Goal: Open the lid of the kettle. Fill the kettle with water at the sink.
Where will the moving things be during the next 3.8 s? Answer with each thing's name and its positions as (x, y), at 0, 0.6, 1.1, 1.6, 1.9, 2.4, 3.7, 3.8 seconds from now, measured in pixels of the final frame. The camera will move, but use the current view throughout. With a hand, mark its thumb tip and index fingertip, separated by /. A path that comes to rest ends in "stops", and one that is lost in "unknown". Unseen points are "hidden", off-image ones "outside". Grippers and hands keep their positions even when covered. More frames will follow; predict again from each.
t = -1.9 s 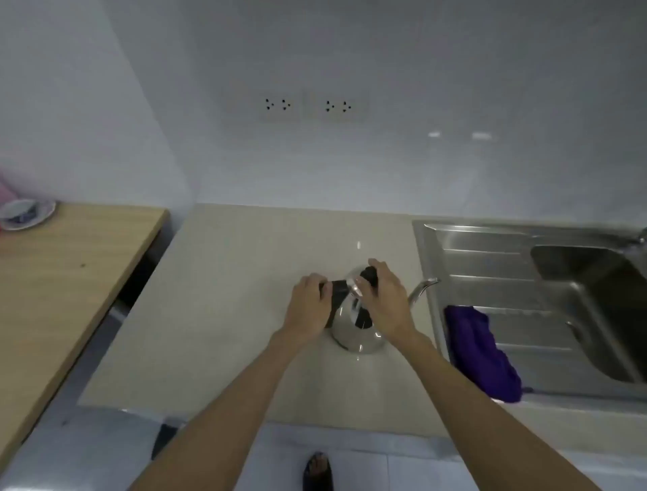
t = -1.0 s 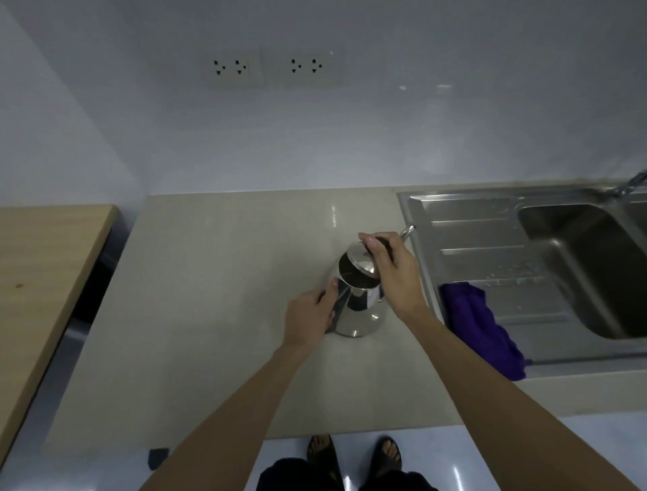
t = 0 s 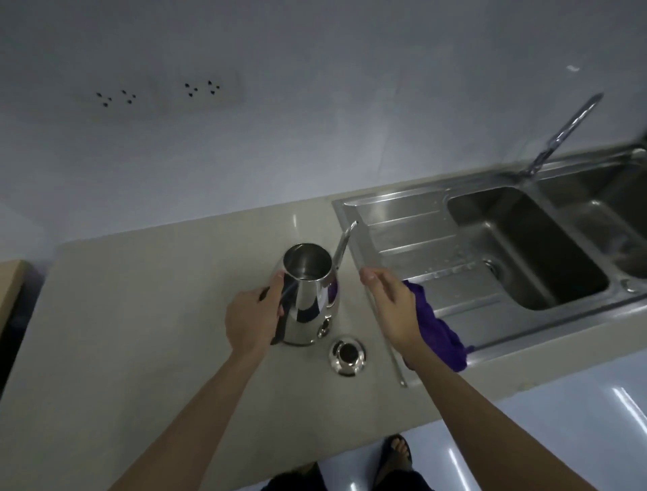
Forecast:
steel gooseneck kettle with black handle: (307, 299) (512, 205) (561, 179) (557, 176) (548, 180) (543, 180) (539, 183) (537, 184)
chrome faucet handle: hidden (544, 161) (544, 161) (528, 158) (538, 152) stops
left hand: (277, 271)/(285, 308) (492, 171)/(493, 208) (540, 151)/(545, 182) (531, 151)/(544, 177) (521, 154)/(538, 177) (520, 150)/(528, 176) (517, 152)/(522, 172) (513, 154)/(518, 174)
right hand: (369, 273)/(362, 271) (533, 178)/(521, 173) (565, 162)/(557, 148) (528, 175)/(509, 160) (545, 165)/(536, 163) (560, 158)/(549, 153) (562, 163)/(549, 156) (563, 163)/(550, 155)

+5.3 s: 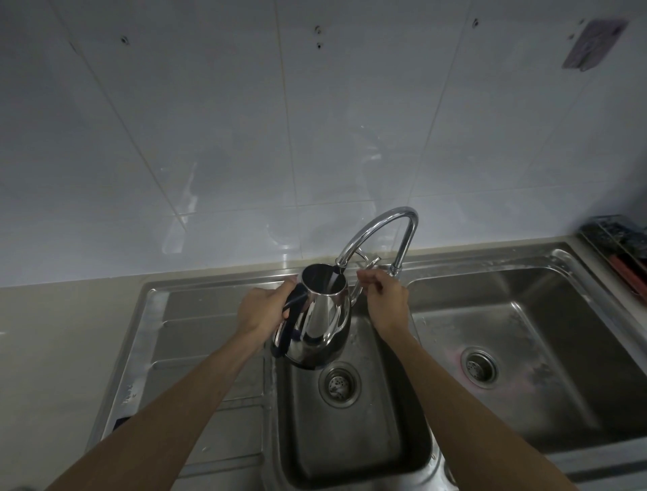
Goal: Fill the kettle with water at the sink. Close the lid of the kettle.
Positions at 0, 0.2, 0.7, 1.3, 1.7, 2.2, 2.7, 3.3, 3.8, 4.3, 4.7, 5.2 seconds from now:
steel gooseneck kettle with black handle: (317, 319) (318, 320) (312, 319) (308, 312) (310, 313) (305, 332) (154, 394) outside outside outside outside outside
left hand: (293, 275)/(287, 316) (295, 274)/(289, 316) (288, 279)/(281, 319) (280, 274)/(278, 313) (284, 272)/(277, 308) (286, 287)/(283, 329) (120, 351)/(124, 401) outside outside outside outside outside
right hand: (373, 285)/(361, 274) (373, 285)/(362, 274) (381, 285)/(369, 275) (371, 266)/(370, 257) (366, 266)/(367, 250) (373, 294)/(369, 286) (223, 331)/(195, 334) outside outside outside outside outside

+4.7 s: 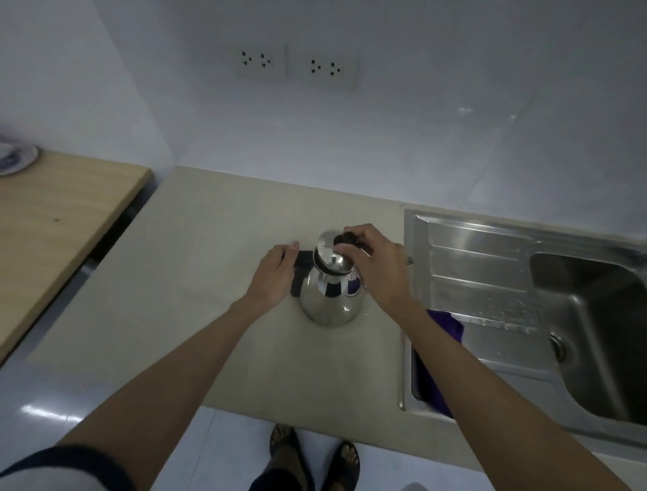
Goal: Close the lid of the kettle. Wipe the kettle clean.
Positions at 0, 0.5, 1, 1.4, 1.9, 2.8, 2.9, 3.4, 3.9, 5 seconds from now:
purple cloth: (440, 354) (440, 354) (440, 354) (442, 351) (437, 352) (349, 293) (352, 288) (372, 274) (359, 271) (340, 307)
left hand: (294, 242)/(298, 264) (316, 240)/(302, 257) (319, 247)/(297, 241) (372, 344)/(390, 325) (399, 356)/(406, 331) (298, 264)/(303, 246) (297, 262)/(306, 248) (294, 263)/(305, 255) (296, 265)/(304, 250) (302, 277)/(309, 274)
right hand: (338, 247)/(345, 237) (328, 258)/(339, 245) (332, 258)/(338, 244) (428, 343)/(444, 323) (449, 352)/(451, 325) (347, 297)/(354, 258) (353, 279)/(356, 242) (352, 305)/(320, 271) (342, 234)/(312, 232) (327, 316)/(338, 272)

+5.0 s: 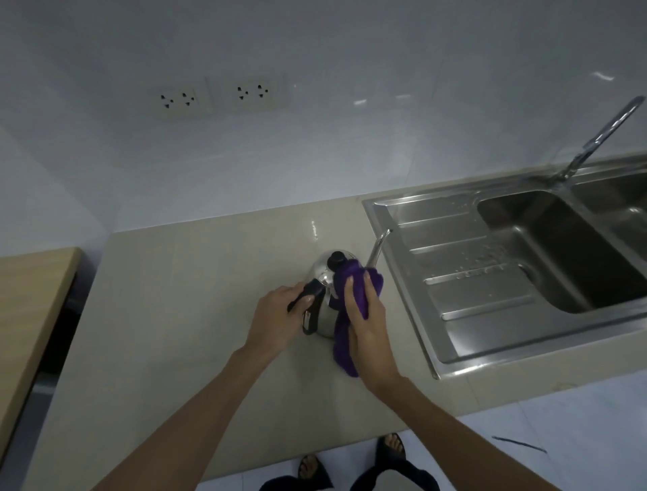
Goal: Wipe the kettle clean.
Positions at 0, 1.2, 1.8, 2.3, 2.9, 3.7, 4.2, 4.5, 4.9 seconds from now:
purple cloth: (353, 309) (370, 323) (381, 313) (357, 294) (351, 323) (352, 329) (359, 328) (371, 296) (354, 333)
left hand: (309, 295)/(313, 290) (337, 269)/(327, 254) (339, 271)/(325, 262) (321, 260)/(323, 283) (323, 259)/(323, 274) (346, 273)/(325, 269) (333, 283)/(322, 270) stops
right hand: (345, 323)/(344, 276) (365, 360)/(340, 351) (382, 308)/(385, 277) (336, 294)/(349, 265) (364, 296)/(359, 288) (375, 293)/(355, 296) (369, 294)/(353, 295) (342, 281)/(341, 269) (372, 285)/(357, 297)

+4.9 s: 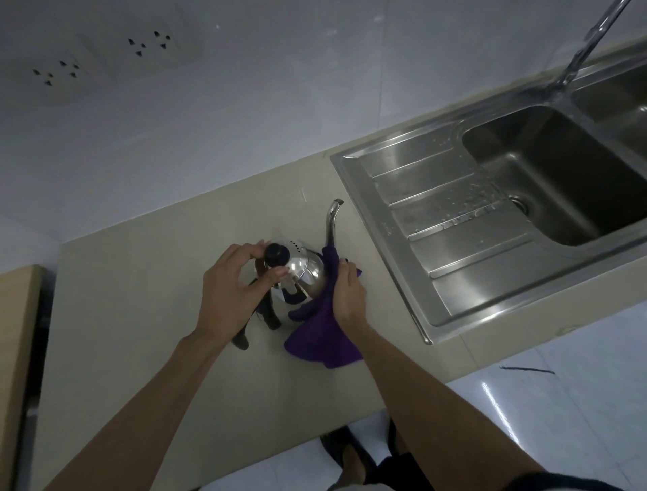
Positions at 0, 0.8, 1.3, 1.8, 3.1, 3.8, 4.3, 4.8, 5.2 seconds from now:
purple cloth: (326, 319) (319, 300) (353, 222) (345, 219) (333, 312) (370, 253) (341, 287) (339, 294) (352, 301)
left hand: (285, 270)/(274, 256) (283, 271)/(271, 259) (282, 270)/(269, 257) (283, 270)/(268, 257) (289, 269)/(273, 250) (269, 279)/(269, 229) (281, 268)/(268, 238) (266, 272)/(261, 246) (267, 272)/(261, 244)
right hand: (344, 259)/(331, 272) (320, 245)/(313, 259) (358, 260)/(332, 248) (353, 234)/(336, 204) (337, 272)/(331, 258) (361, 209)/(349, 194) (323, 247)/(308, 240) (312, 339)/(304, 300) (350, 332)/(334, 314)

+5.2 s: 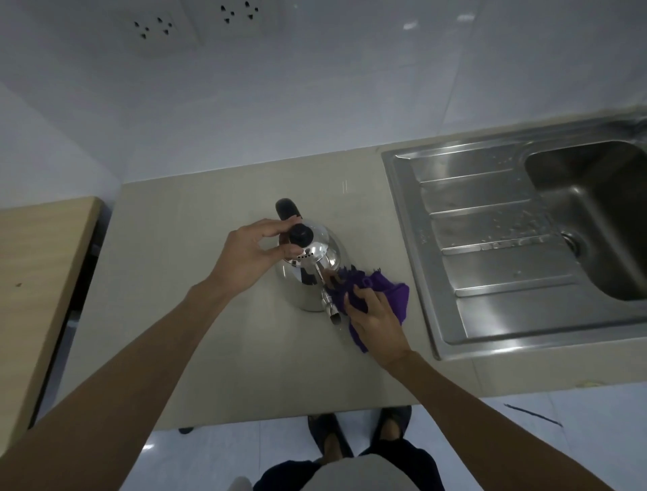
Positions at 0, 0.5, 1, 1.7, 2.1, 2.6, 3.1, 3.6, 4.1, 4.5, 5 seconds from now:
steel gooseneck kettle with black handle: (310, 270) (316, 270) (323, 268) (323, 269) (329, 271) (323, 278) (325, 281) (326, 279) (315, 291) (317, 294) (320, 294)
purple cloth: (371, 299) (370, 298) (342, 303) (348, 307) (349, 310) (358, 280) (361, 260) (365, 307) (353, 233) (375, 273) (369, 262)
left hand: (299, 251)/(299, 224) (301, 247)/(308, 218) (306, 244)/(306, 217) (329, 244)/(310, 232) (316, 263)/(321, 230) (314, 264)/(321, 231) (333, 252)/(314, 231) (331, 254)/(313, 231) (319, 267)/(315, 234) (317, 274)/(306, 248) (320, 275)/(309, 251)
right hand: (363, 327)/(352, 306) (379, 253)/(380, 232) (357, 279)/(369, 258) (367, 259)/(358, 260) (365, 280)/(360, 264) (350, 262)/(348, 239) (352, 253)/(346, 237) (367, 256)/(361, 260) (342, 243)/(336, 220) (381, 239)/(369, 235) (367, 241)/(355, 238)

